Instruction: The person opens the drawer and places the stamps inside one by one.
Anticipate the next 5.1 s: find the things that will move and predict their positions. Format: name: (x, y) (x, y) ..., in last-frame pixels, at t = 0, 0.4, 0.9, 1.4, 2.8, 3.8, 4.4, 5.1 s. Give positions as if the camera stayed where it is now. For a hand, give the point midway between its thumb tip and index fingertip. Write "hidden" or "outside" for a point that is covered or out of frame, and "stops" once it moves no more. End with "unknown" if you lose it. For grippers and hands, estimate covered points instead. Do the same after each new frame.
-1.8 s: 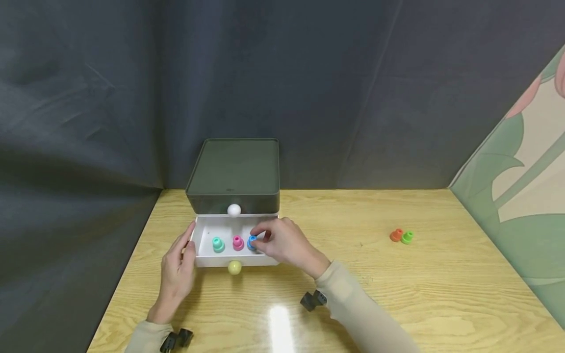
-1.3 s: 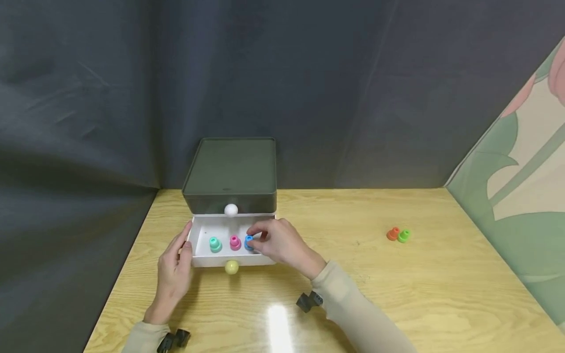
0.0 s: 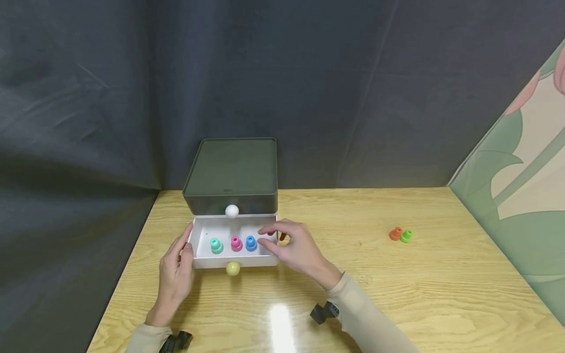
left hand: (196, 234) (197, 234) (197, 234) (196, 234) (197, 235) (192, 238) (235, 270) (236, 258)
right hand: (266, 238) (297, 227) (342, 225) (371, 233) (413, 233) stops

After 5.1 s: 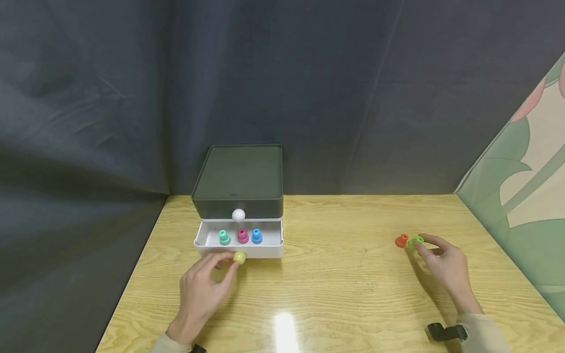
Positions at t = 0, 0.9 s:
left hand: (242, 261) (244, 243)

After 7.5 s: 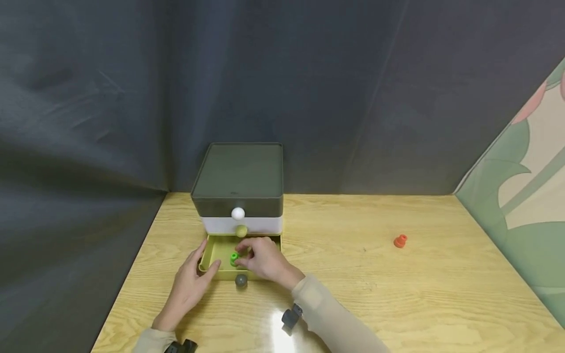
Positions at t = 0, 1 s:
right hand: (242, 258) (298, 250)

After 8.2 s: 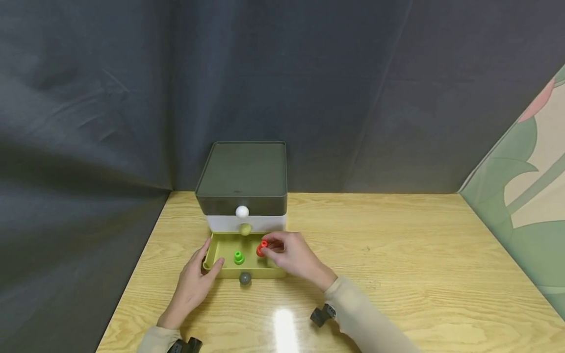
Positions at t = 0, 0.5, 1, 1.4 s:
right hand: (268, 249) (259, 254) (258, 256) (268, 247)

